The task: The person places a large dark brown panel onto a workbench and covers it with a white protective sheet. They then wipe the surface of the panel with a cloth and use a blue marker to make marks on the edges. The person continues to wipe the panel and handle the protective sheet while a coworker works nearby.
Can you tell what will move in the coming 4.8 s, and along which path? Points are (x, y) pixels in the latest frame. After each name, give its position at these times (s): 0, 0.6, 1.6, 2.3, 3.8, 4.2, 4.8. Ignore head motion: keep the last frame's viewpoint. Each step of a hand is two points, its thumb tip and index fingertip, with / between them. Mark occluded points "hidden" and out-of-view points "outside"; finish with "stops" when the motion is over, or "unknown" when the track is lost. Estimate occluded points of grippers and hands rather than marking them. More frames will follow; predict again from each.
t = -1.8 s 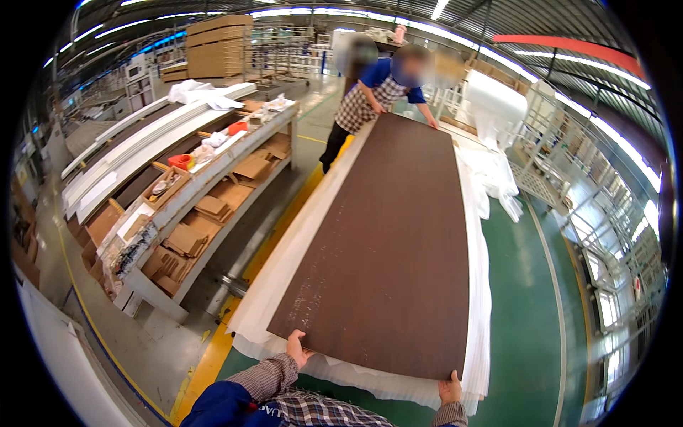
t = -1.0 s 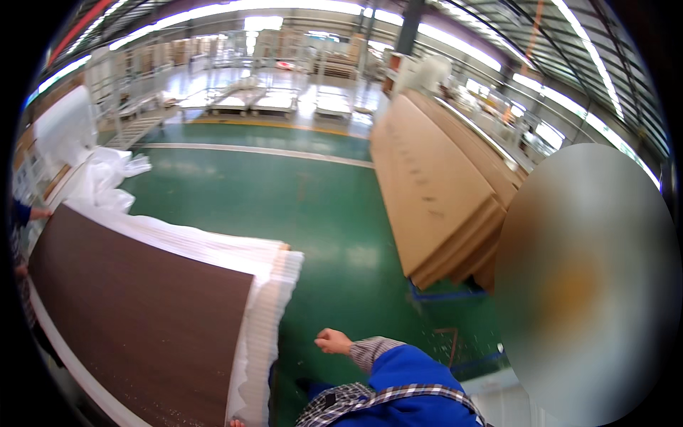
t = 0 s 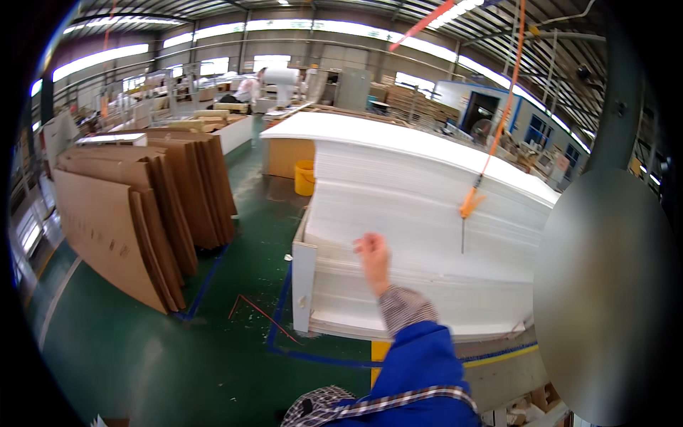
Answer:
right hand: (362, 241)/(364, 238) (454, 190)/(461, 189) outside unknown

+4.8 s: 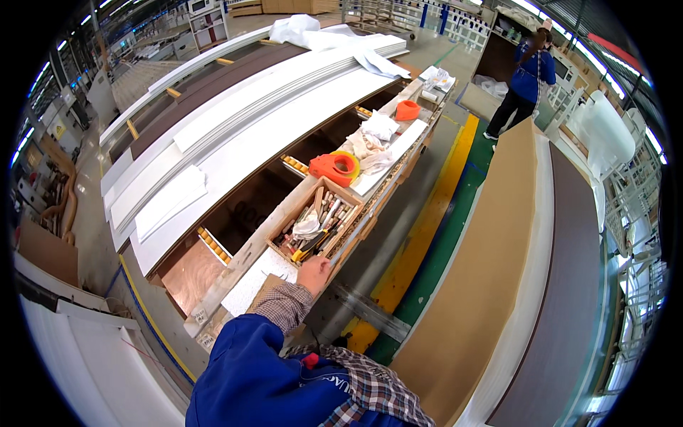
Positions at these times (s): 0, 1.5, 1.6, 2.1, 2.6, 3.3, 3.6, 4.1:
narrow white board strip: (390, 157) (390, 157) (390, 157) (390, 157) (390, 128) (388, 135) (401, 137) (401, 137)
thin dark metal scraper blade: hidden hidden hidden hidden (394, 152) (390, 161) (413, 170) (464, 194)
left hand: (329, 266)/(328, 265) (297, 241)/(290, 239) (311, 221)/(305, 218) (384, 182)/(383, 166) (367, 156)/(364, 149) (374, 175)/(372, 174) (398, 172)/(394, 176) (453, 180)/(447, 186)
right hand: outside (515, 218)/(510, 222) (503, 216)/(499, 221) (474, 218)/(472, 226) (473, 220)/(472, 228) (467, 235)/(466, 241) (471, 232)/(472, 234) (475, 195)/(475, 188)

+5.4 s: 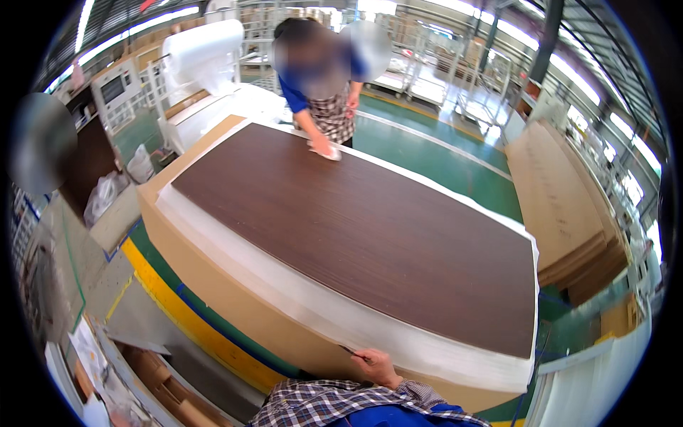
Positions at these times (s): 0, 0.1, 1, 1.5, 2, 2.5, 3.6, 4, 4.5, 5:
thin dark metal scraper blade: (349, 350) (350, 352) (446, 395) outside (502, 385) (470, 337) (516, 348) (528, 351) (460, 336) (533, 350)
small white wiping cloth: hidden hidden hidden hidden (437, 335) (397, 299) stops
left hand: (113, 392)/(112, 391) (113, 368)/(113, 364) (439, 323)/(440, 302) (521, 355)/(524, 338) (445, 317)/(448, 301) (405, 275)/(399, 263) stops
right hand: (354, 358)/(355, 355) (354, 358)/(356, 356) (439, 404)/(441, 403) outside (488, 393)/(488, 394) (465, 351)/(472, 342) (481, 356)/(484, 349) (522, 362)/(524, 359) (459, 352)/(464, 342) (528, 364)/(531, 360)

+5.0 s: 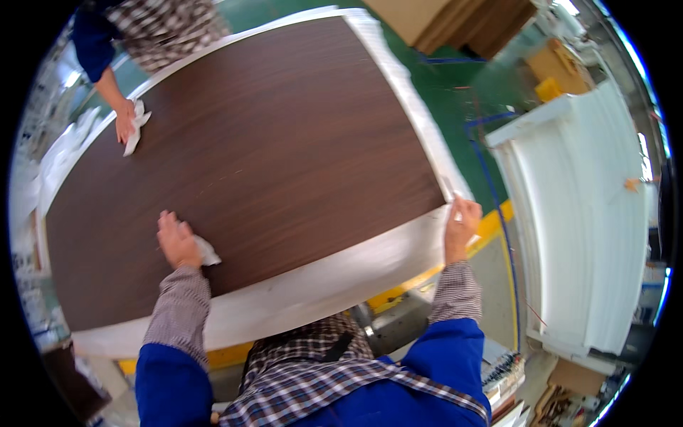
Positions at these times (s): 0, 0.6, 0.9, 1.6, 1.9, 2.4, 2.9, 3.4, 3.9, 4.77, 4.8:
thin dark metal scraper blade: (449, 187) (228, 266) (346, 234) (295, 254) (174, 292) (240, 269) (162, 299) (120, 315) (219, 274) (145, 300) (138, 302)
small white wiping cloth: (204, 251) (210, 256) (137, 292) (136, 291) (135, 291) (141, 289) (104, 302) stops
left hand: (181, 226)/(171, 215) (191, 231)/(174, 215) (125, 271)/(112, 260) unknown
right hand: (457, 202)/(459, 195) (247, 280)/(241, 270) (341, 252)/(345, 241) (284, 270)/(289, 261) (183, 312)/(179, 300) (242, 290)/(244, 278) (181, 307)/(183, 302) (131, 326)/(125, 316) (221, 290)/(225, 284) (150, 314)/(150, 307) (142, 316)/(141, 309)

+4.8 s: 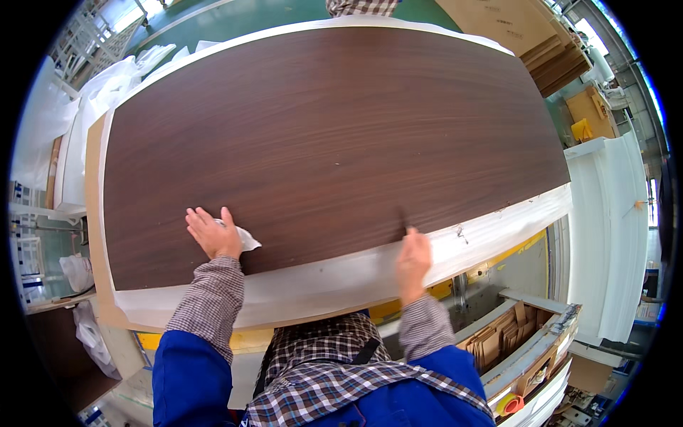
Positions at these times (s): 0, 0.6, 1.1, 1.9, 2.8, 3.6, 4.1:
thin dark metal scraper blade: (404, 219) (399, 225) (264, 258) hidden (259, 261) (262, 264) (137, 276)
small white wiping cloth: (243, 238) (165, 233) (165, 234) (166, 238) (139, 240) stops
left hand: (222, 210)/(196, 209) (152, 229)/(136, 226) (151, 230)/(135, 226) (153, 230)/(138, 218) (130, 231)/(121, 213) (132, 232)/(122, 214) (130, 226)/(123, 207)
right hand: (409, 237)/(412, 227) (393, 243)/(396, 233) (279, 269)/(275, 260) (254, 275)/(250, 265) (254, 273)/(257, 265) (258, 278)/(261, 270) (146, 293)/(142, 283)

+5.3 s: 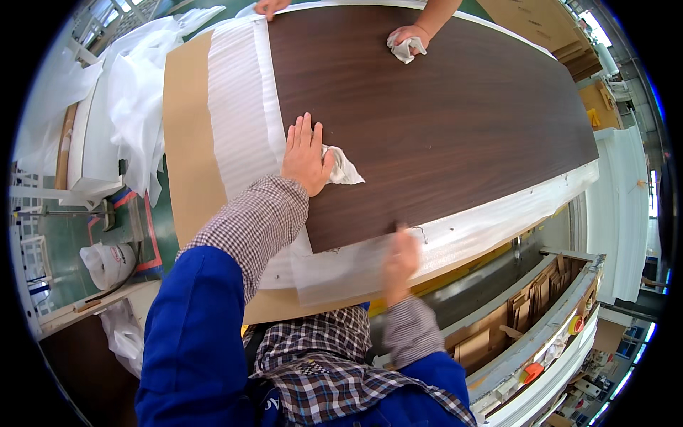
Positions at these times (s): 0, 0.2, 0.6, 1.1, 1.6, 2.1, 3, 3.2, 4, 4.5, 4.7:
thin dark metal scraper blade: hidden hidden hidden hidden hidden (382, 312) (483, 319) (501, 327) (547, 288) hidden hidden
small white wiping cloth: (341, 168) (340, 167) (342, 166) (343, 166) (343, 166) (338, 218) (447, 193) (466, 180) (538, 159) (550, 159) (554, 158)
right hand: (390, 239)/(395, 226) (308, 276)/(302, 261) (332, 260)/(330, 245) (339, 256)/(339, 246) (291, 288)/(281, 273) (382, 321)/(384, 314) (479, 327)/(481, 323) (498, 332)/(498, 329) (544, 292)/(544, 292) (570, 272)/(570, 270) (579, 260)/(579, 258)

